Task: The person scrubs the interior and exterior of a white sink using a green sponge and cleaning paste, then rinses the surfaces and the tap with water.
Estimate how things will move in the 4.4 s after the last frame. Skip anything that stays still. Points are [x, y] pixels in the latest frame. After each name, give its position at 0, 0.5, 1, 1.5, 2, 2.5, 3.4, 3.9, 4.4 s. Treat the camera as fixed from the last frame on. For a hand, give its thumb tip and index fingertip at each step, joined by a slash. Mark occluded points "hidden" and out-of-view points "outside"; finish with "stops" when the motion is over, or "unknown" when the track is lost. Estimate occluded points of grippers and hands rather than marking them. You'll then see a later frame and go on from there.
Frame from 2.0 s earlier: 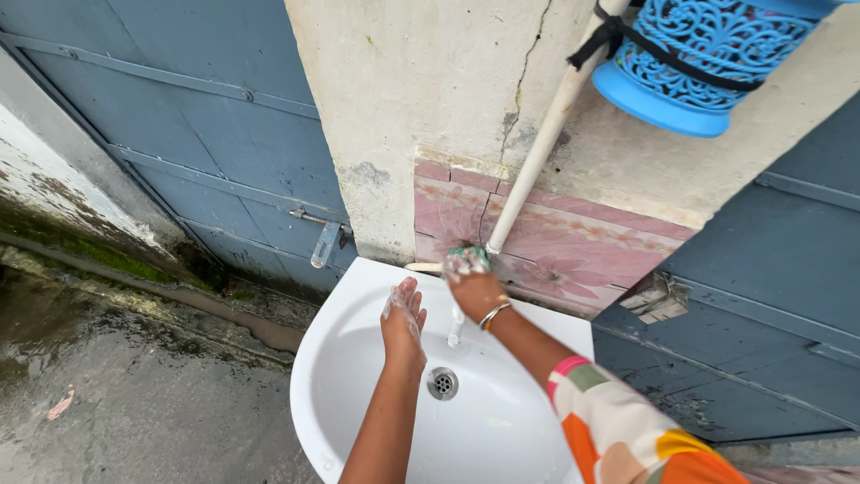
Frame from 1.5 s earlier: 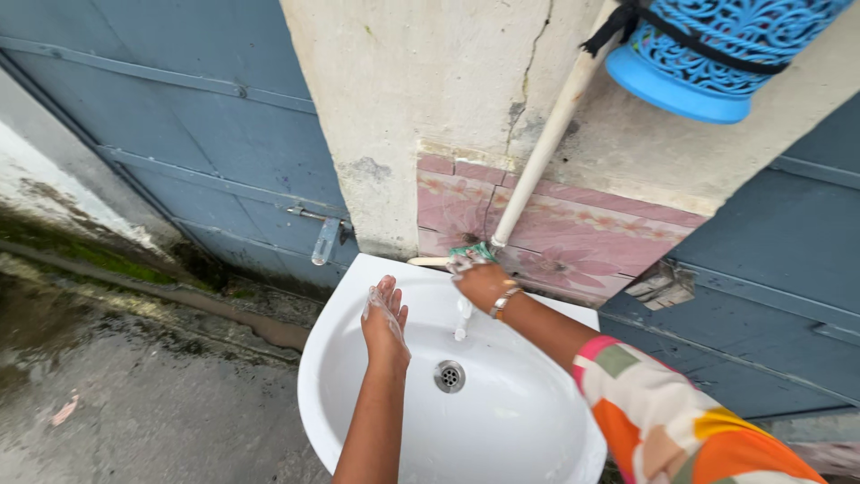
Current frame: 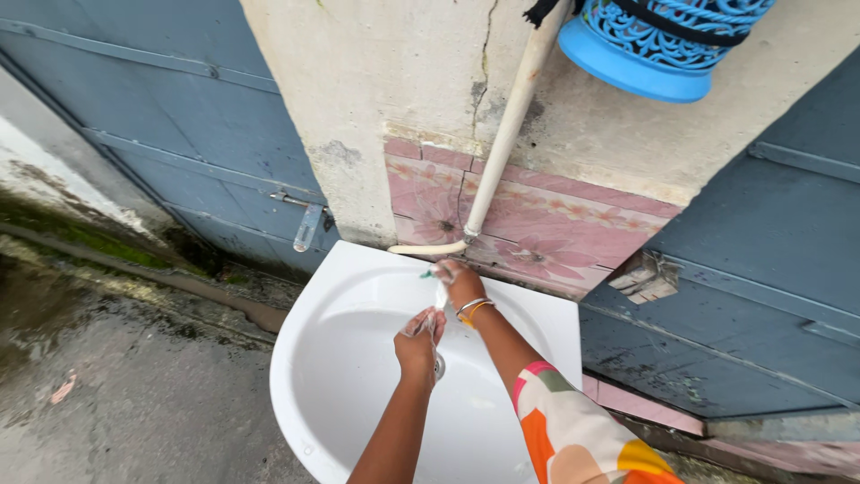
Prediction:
green scrub sponge: [430, 273] [433, 269] [450, 310] [466, 293] [475, 295] [464, 287] [438, 321] [432, 327] [481, 297]
left hand: [431, 317]/[434, 310] [414, 324]/[418, 318] [442, 332]/[437, 318] [440, 323]/[442, 310] [426, 330]/[428, 311] [439, 326]/[434, 309] [412, 343]/[417, 329] [389, 358]/[396, 345] [429, 356]/[435, 350]
right hand: [441, 273]/[438, 266] [437, 284]/[431, 272] [455, 306]/[457, 297] [471, 288]/[472, 282] [473, 303]/[472, 290] [466, 294]/[463, 276] [444, 308]/[440, 312] [448, 301]/[431, 310] [472, 287]/[478, 307]

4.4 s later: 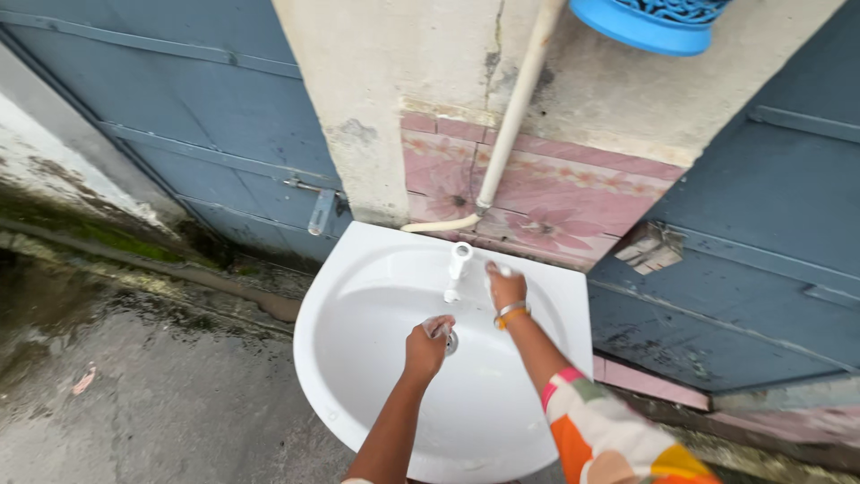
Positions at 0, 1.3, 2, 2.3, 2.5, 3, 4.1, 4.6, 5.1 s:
green scrub sponge: [493, 272] [526, 297] [512, 292] [483, 293] [421, 310] [377, 262] [444, 411] [434, 416] [527, 422]
left hand: [445, 325]/[450, 320] [451, 315]/[452, 289] [452, 316]/[454, 285] [430, 340]/[421, 309] [408, 359]/[396, 331] [399, 363]/[385, 335] [354, 374]/[341, 356] [393, 397]/[385, 397] [507, 444]/[498, 436]
right hand: [485, 262]/[490, 282] [508, 346]/[520, 304] [507, 323]/[505, 300] [488, 327]/[480, 306] [436, 330]/[419, 312] [371, 293]/[381, 258] [437, 433]/[432, 413] [449, 443]/[438, 429] [547, 456]/[536, 424]

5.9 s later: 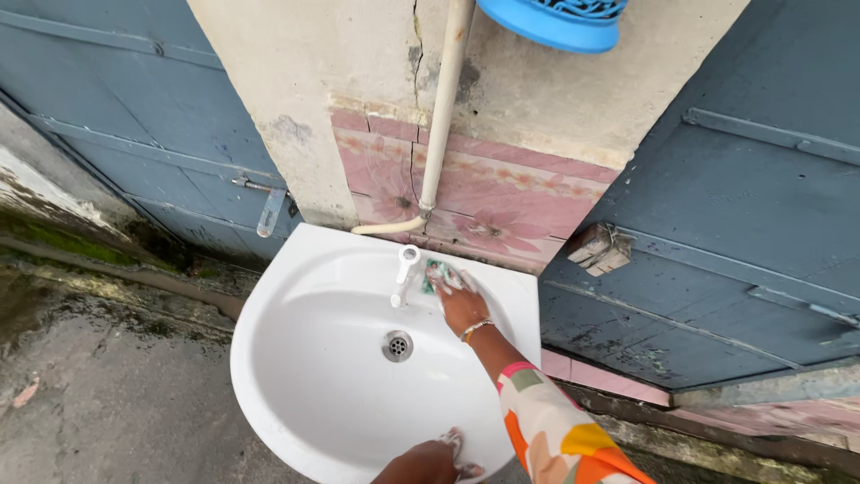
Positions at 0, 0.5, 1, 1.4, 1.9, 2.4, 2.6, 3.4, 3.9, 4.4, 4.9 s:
green scrub sponge: [437, 277] [506, 357] [474, 423] [327, 433] [247, 322] [353, 233] [308, 266] [370, 292] [383, 307] [395, 307] [373, 301]
left hand: [475, 462]/[449, 420] [452, 441]/[424, 409] [371, 424]/[348, 414] [263, 417]/[264, 383] [245, 398]/[246, 375] [289, 396]/[253, 369] [298, 400]/[262, 370] [317, 408]/[282, 376] [311, 411]/[281, 379] [314, 417]/[284, 384] [315, 423]/[284, 392]
right hand: [454, 301]/[441, 283] [523, 392]/[504, 365] [482, 454]/[463, 435] [346, 468]/[324, 448] [269, 352]/[248, 322] [349, 260]/[345, 229] [322, 287]/[308, 263] [386, 322]/[382, 301] [407, 327]/[393, 304] [419, 321]/[403, 305] [409, 314]/[388, 303]

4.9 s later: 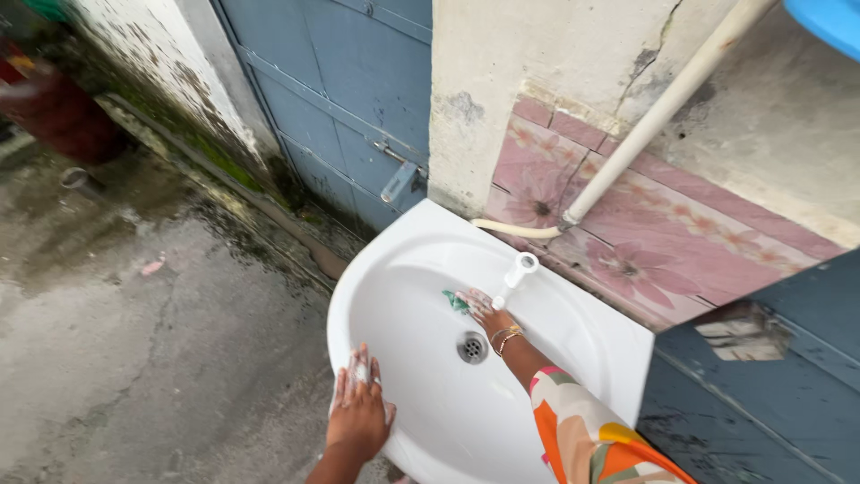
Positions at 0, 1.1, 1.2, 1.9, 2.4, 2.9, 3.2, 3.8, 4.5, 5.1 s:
green scrub sponge: [458, 301] [529, 405] [464, 434] [457, 455] [532, 421] [550, 431] [493, 436] [445, 327] [409, 391] [419, 400]
left hand: [388, 400]/[367, 360] [395, 415]/[384, 401] [403, 420]/[390, 413] [408, 427]/[397, 426] [416, 431]/[401, 436] [449, 478]/[438, 471] [443, 442]/[418, 443] [404, 371]/[377, 387] [396, 375]/[391, 364] [397, 369]/[395, 355]
right hand: [490, 325]/[472, 307] [497, 438]/[510, 409] [448, 448]/[455, 419] [451, 471]/[450, 448] [515, 422]/[523, 404] [528, 454]/[538, 424] [479, 461]/[482, 449] [435, 366]/[434, 333] [396, 420]/[394, 404] [416, 431]/[412, 402]

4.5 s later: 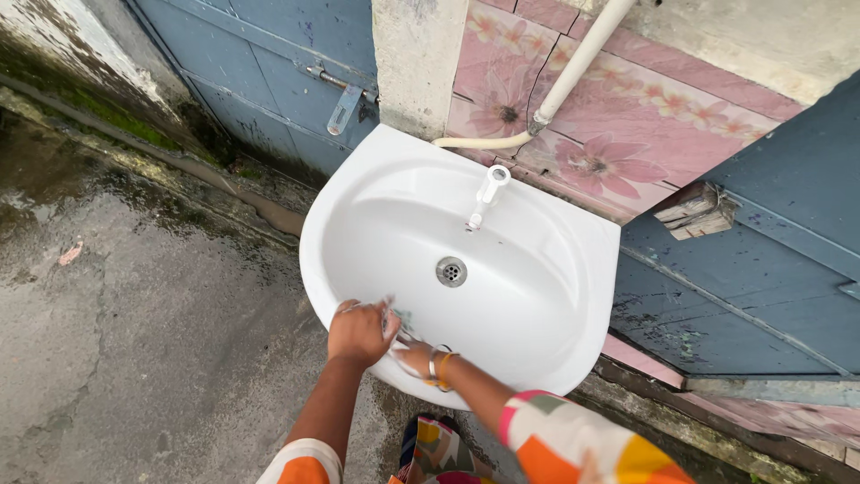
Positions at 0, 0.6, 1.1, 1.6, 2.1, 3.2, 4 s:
green scrub sponge: [402, 328] [414, 334] [509, 354] [559, 298] [553, 275] [481, 325] [503, 254]
left hand: [393, 312]/[383, 303] [392, 306]/[385, 294] [404, 325]/[404, 321] [550, 289]/[559, 283] [516, 286]/[514, 274] [486, 290]/[481, 301] [486, 256]/[480, 253]
right hand: [395, 357]/[390, 344] [418, 363]/[408, 338] [504, 345]/[505, 336] [545, 279]/[549, 287] [554, 275]/[549, 271] [545, 308]/[544, 346] [509, 256]/[522, 257]

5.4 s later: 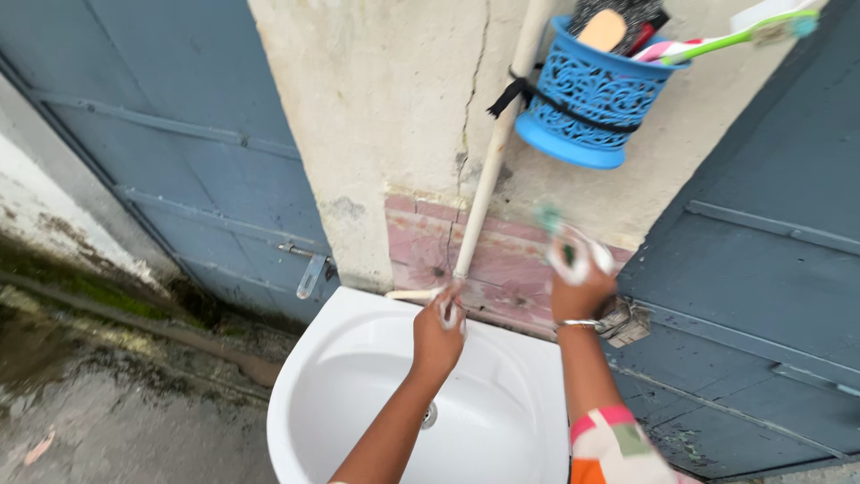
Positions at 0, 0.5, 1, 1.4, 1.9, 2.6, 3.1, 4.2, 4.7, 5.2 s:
green scrub sponge: [556, 231] [541, 243] [515, 253] [528, 260] [453, 237] [470, 378] [422, 387] [438, 387] [407, 386] [388, 396]
left hand: [457, 307]/[456, 285] [454, 294]/[447, 257] [433, 290]/[428, 256] [434, 292]/[429, 258] [418, 304]/[414, 273] [442, 341]/[434, 346] [408, 352]/[408, 352] [419, 371]/[421, 372] [396, 377]/[397, 376] [385, 389]/[382, 391]
right hand: [547, 246]/[557, 239] [538, 266]/[539, 254] [532, 282]/[529, 273] [534, 288]/[530, 279] [454, 272]/[439, 261] [483, 385]/[484, 376] [437, 388]/[431, 382] [458, 382]/[457, 377] [432, 384]/[426, 379] [392, 372]/[403, 382]

